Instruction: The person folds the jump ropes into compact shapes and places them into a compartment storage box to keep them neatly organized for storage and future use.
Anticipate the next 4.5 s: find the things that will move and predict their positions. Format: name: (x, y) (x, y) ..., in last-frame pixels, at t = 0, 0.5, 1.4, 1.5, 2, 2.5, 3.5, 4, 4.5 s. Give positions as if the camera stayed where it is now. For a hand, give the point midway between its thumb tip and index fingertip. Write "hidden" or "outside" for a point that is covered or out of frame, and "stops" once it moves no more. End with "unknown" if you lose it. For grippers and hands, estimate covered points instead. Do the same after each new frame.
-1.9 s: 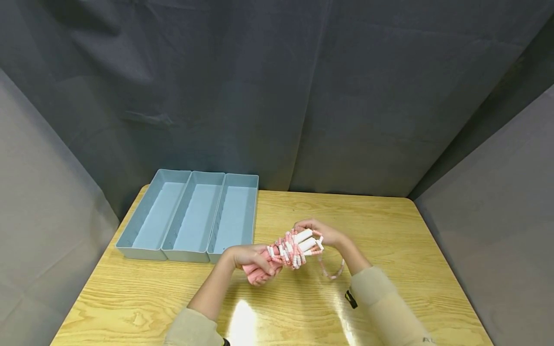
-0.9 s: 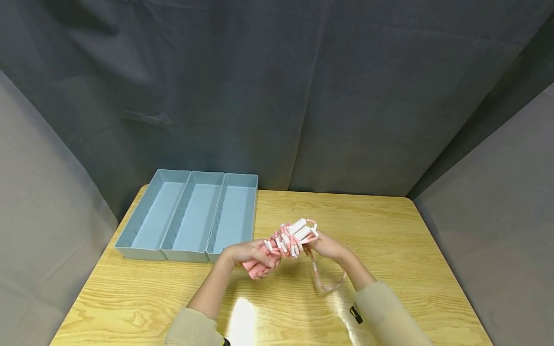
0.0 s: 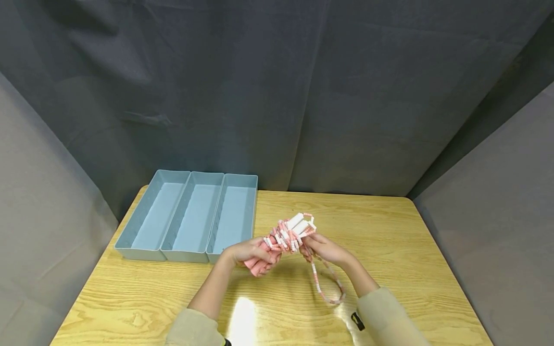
pink and white beaded jump rope: (278, 242) (275, 237) (272, 232) (272, 232) (271, 231) (271, 230) (276, 238) (279, 247) (282, 255)
left hand: (283, 259) (282, 253) (281, 248) (280, 247) (280, 245) (279, 245) (282, 253) (282, 262) (282, 270)

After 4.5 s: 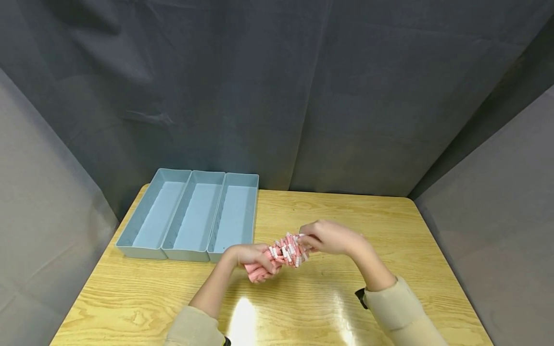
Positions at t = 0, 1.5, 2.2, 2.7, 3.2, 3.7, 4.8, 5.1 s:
pink and white beaded jump rope: (283, 255) (286, 262) (285, 260) (283, 256) (282, 250) (279, 244) (278, 239) (278, 237)
left hand: (283, 270) (282, 277) (283, 275) (283, 271) (284, 266) (284, 260) (284, 256) (285, 255)

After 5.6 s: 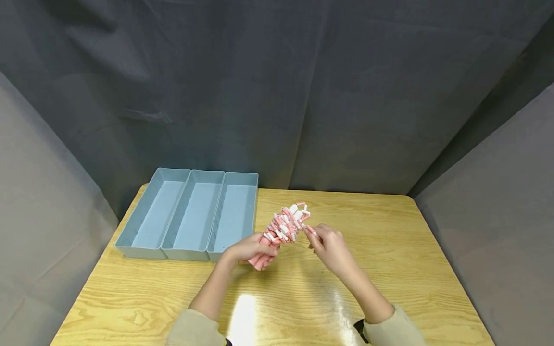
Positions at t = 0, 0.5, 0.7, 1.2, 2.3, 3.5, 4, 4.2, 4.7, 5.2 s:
pink and white beaded jump rope: (278, 235) (280, 238) (280, 238) (282, 244) (284, 244) (288, 239) stops
right hand: (313, 235) (309, 230) (309, 231) (309, 226) (313, 219) (322, 211) (321, 213) stops

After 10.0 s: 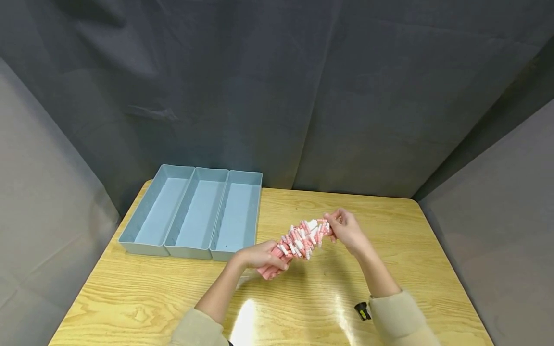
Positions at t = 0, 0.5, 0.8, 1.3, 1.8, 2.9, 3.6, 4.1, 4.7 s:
right hand: (333, 218) (330, 214) (325, 221) (323, 221) (320, 217) (320, 217) (325, 208) (321, 217) (325, 218)

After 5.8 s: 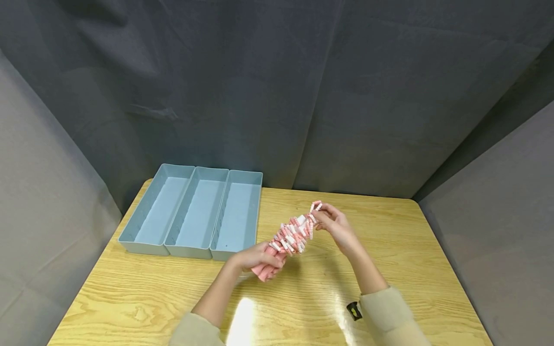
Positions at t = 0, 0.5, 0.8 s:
pink and white beaded jump rope: (285, 243) (269, 230) hidden
left hand: (290, 263) (277, 249) unknown

